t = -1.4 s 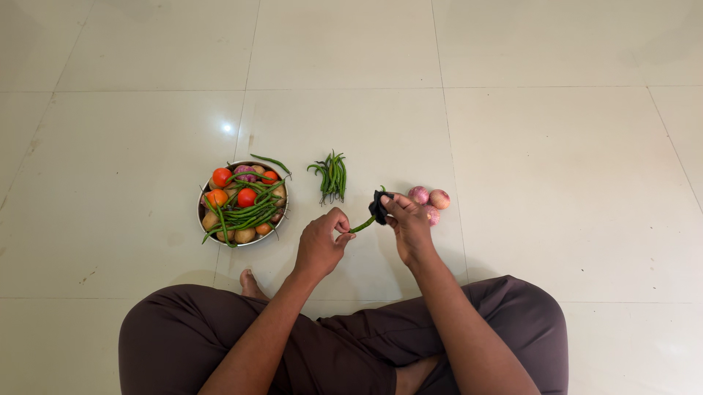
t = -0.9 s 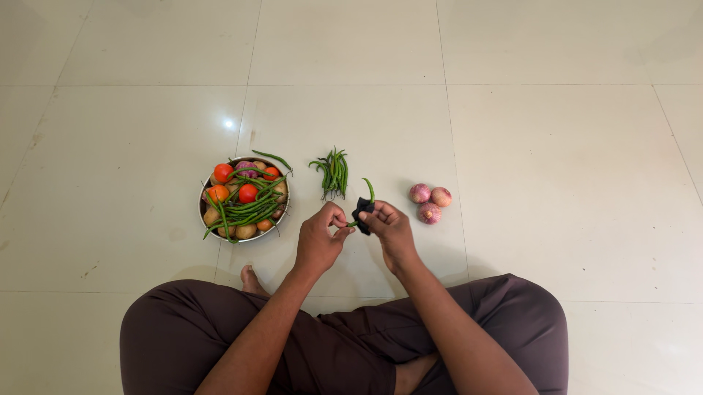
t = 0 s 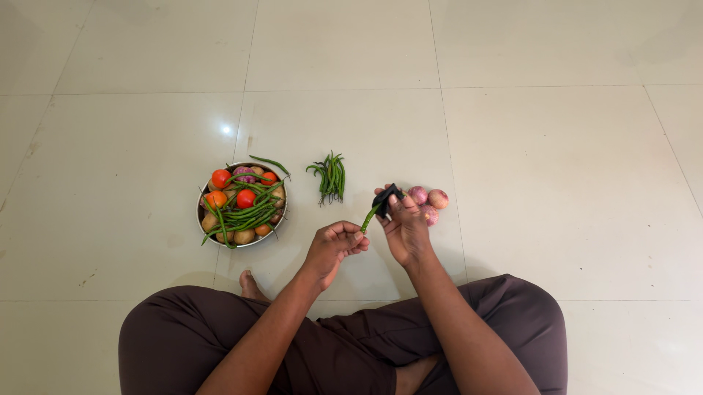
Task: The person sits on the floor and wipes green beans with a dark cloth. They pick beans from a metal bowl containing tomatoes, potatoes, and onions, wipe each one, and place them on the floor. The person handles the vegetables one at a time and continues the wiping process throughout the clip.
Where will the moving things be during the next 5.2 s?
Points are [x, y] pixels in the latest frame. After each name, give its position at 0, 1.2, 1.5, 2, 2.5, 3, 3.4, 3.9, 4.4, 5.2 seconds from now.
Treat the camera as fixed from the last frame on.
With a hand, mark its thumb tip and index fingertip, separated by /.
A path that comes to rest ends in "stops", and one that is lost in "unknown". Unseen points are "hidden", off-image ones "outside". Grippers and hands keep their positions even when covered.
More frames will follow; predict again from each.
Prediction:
small black cloth: [386, 200] [354, 220] [356, 221] [366, 210] [360, 219] [353, 224] [379, 209] [389, 202] [379, 198] [375, 206]
long curved green bean: [375, 211] [362, 209] [363, 211] [367, 211] [369, 209] [360, 211] [369, 225] [372, 217] stops
left hand: [359, 232]/[363, 234] [352, 235]/[341, 217] [352, 238]/[338, 220] [352, 231]/[349, 224] [356, 236]/[341, 219] [352, 237]/[338, 219] [354, 241]/[345, 225] [362, 243]/[356, 239] [366, 244]/[366, 231] [355, 238]/[366, 227]
right hand: [394, 198]/[390, 190] [355, 226]/[354, 211] [358, 226]/[357, 209] [368, 215]/[370, 203] [363, 218]/[364, 216] [353, 231]/[353, 218] [383, 207]/[380, 204] [396, 197]/[388, 186] [378, 206]/[382, 187] [379, 204]/[376, 195]

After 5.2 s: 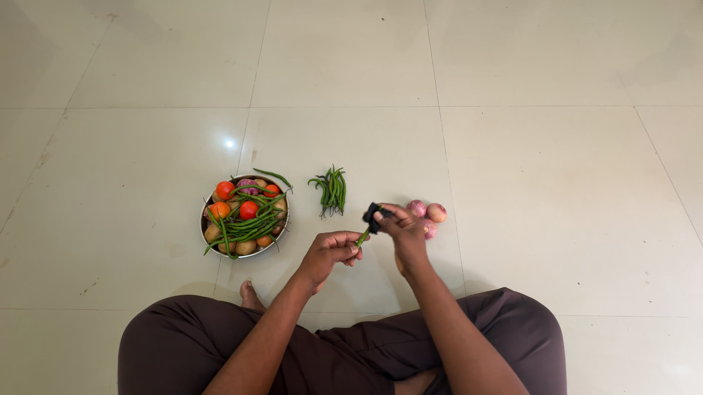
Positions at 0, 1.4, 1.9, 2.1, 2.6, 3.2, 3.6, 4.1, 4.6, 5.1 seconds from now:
small black cloth: [375, 217] [370, 218] [351, 228] [362, 221] [403, 200] [403, 197] [413, 197] [548, 241] hidden hidden
long curved green bean: [367, 230] [367, 226] [360, 216] [365, 218] [360, 208] [354, 185] [361, 195] stops
left hand: [355, 248]/[366, 238] [352, 245]/[347, 226] [352, 239]/[337, 220] [358, 244]/[346, 226] [350, 231]/[348, 225] [355, 203]/[351, 196] [358, 217]/[350, 207] [385, 324]/[368, 328] [385, 334]/[358, 356] [415, 330]/[396, 333]
right hand: [378, 215]/[376, 206] [373, 218]/[371, 210] [353, 234]/[353, 225] [366, 222]/[365, 214] [409, 198]/[408, 192] [408, 194]/[408, 187] [420, 194]/[420, 184] [556, 241]/[556, 225] [557, 342]/[559, 322] [540, 332]/[543, 316]

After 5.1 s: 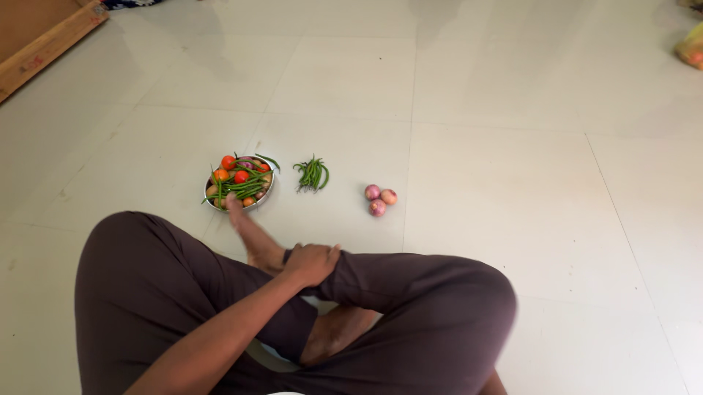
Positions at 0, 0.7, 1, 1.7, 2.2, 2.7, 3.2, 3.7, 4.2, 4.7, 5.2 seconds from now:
small black cloth: hidden hidden hidden hidden [461, 235] [319, 188] [301, 196] [309, 198] [302, 193] stops
left hand: [336, 251]/[327, 260] [293, 286]/[282, 297] [282, 287]/[261, 300] [274, 279]/[264, 285] [275, 268]/[269, 264] [226, 174]/[222, 171] [238, 170]/[230, 163] [246, 180]/[242, 170] [245, 183]/[246, 170] [248, 188]/[245, 179] [245, 173]/[240, 168]
right hand: [452, 279]/[457, 268] [451, 277]/[459, 263] [450, 271]/[459, 256] [435, 264]/[447, 246] [465, 232]/[461, 222] [324, 182]/[320, 176] [306, 189]/[298, 187] [313, 191]/[307, 189] [307, 188]/[299, 187] stops

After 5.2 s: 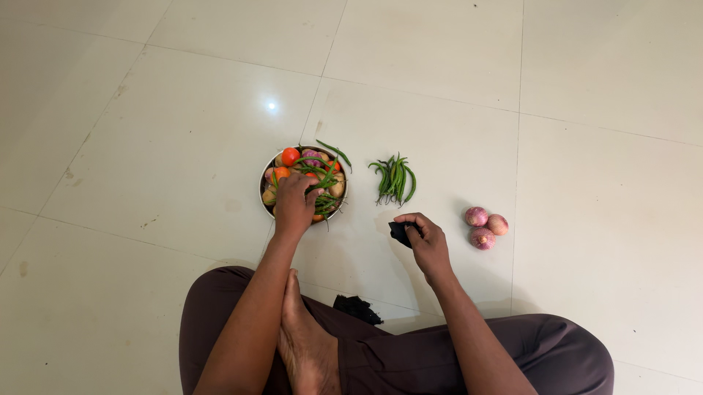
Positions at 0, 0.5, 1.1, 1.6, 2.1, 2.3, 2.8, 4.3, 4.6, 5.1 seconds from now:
small black cloth: [401, 233] [397, 231] [397, 230] [396, 230] [397, 230] [397, 235] [364, 201] [342, 150] hidden hidden
bunch of green beans: hidden [312, 193] [308, 201] [289, 173] [276, 166] [276, 175] [271, 179] [263, 181] [241, 183] [227, 183]
slender dark green bean: [336, 150] [336, 150] [336, 150] [336, 150] [336, 150] [336, 150] [336, 150] [319, 137] [307, 155] [307, 155]
left hand: [320, 189]/[315, 182] [312, 191]/[316, 185] [305, 201]/[308, 196] [283, 169]/[280, 165] [266, 160]/[272, 159] [263, 159]/[272, 157] [259, 162]/[267, 163] [248, 163]/[256, 162] [222, 167]/[232, 166] [202, 171]/[215, 165]
right hand: [409, 228]/[396, 222] [405, 226]/[393, 221] [406, 226]/[393, 220] [405, 226]/[393, 220] [406, 227]/[392, 221] [404, 231]/[388, 228] [352, 199]/[360, 197] [331, 148]/[337, 148] [310, 178]/[315, 175] [284, 238]/[288, 235]

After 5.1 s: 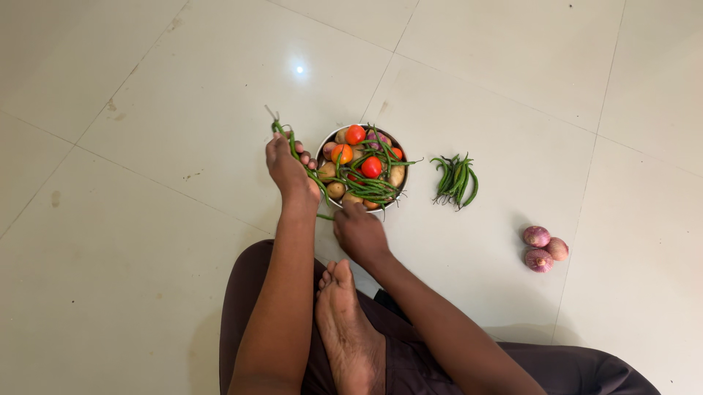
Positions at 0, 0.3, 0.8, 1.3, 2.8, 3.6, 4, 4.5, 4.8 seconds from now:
small black cloth: hidden hidden [486, 282] [479, 275] [495, 268] [499, 259] [490, 261] [498, 260] [490, 262]
bunch of green beans: [297, 155] [298, 154] [422, 210] [441, 257] [464, 226] [483, 250] [471, 246] [451, 236] [455, 236]
long wavy green bean: hidden hidden hidden hidden [493, 229] [502, 245] [498, 240] [499, 241] [489, 241]
left hand: [275, 136]/[288, 133] [272, 136]/[289, 138] [402, 170]/[433, 180] [427, 218]/[456, 226] [454, 228]/[457, 221] [477, 252]/[469, 224] [466, 260]/[465, 264] [458, 245]/[461, 243] [465, 246]/[465, 239]
right hand: [336, 223]/[341, 221] [371, 188]/[380, 178] [479, 269]/[470, 261] [469, 267]/[465, 257] [476, 257]/[478, 250] [484, 249]/[483, 254] [481, 251]/[474, 252] stops

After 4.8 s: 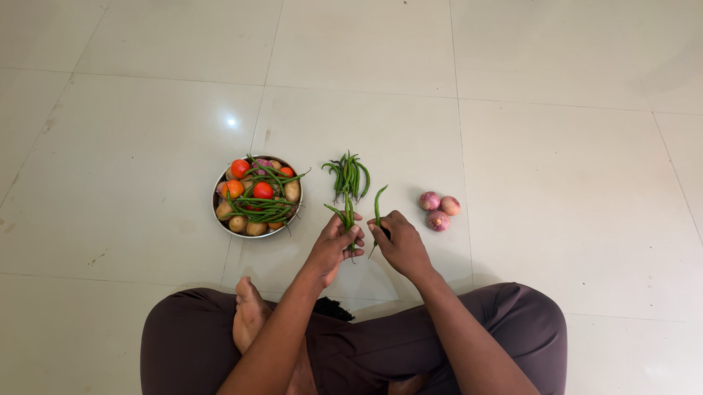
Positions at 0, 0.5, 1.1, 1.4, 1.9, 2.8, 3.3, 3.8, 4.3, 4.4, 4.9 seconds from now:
small black cloth: [383, 233] [380, 232] [381, 228] [383, 225] [370, 221] [402, 205] [370, 221] [402, 202] [369, 223] [379, 218] [372, 222]
bunch of green beans: [347, 221] [334, 220] [336, 222] [335, 222] [329, 220] [339, 223] [336, 221] [340, 223] stops
long wavy green bean: [377, 215] [382, 206] [379, 200] [377, 201] [372, 196] [387, 215] [383, 201] [387, 213] [386, 209] [389, 208] [381, 206]
left hand: [356, 226]/[359, 220] [361, 224]/[347, 232] [361, 229]/[365, 231] [364, 232]/[360, 230] [361, 231]/[353, 229] [368, 238]/[363, 240] [360, 228]/[358, 237] [367, 235]/[361, 238] [363, 237]/[357, 236] stops
right hand: [372, 226]/[372, 225] [379, 215]/[366, 216] [381, 216]/[371, 207] [384, 221]/[383, 209] [391, 224]/[375, 209] [407, 202]/[411, 191] [371, 223]/[375, 211] [407, 202]/[413, 187] [367, 228]/[372, 212] [377, 221]/[382, 203] [371, 227]/[376, 210]

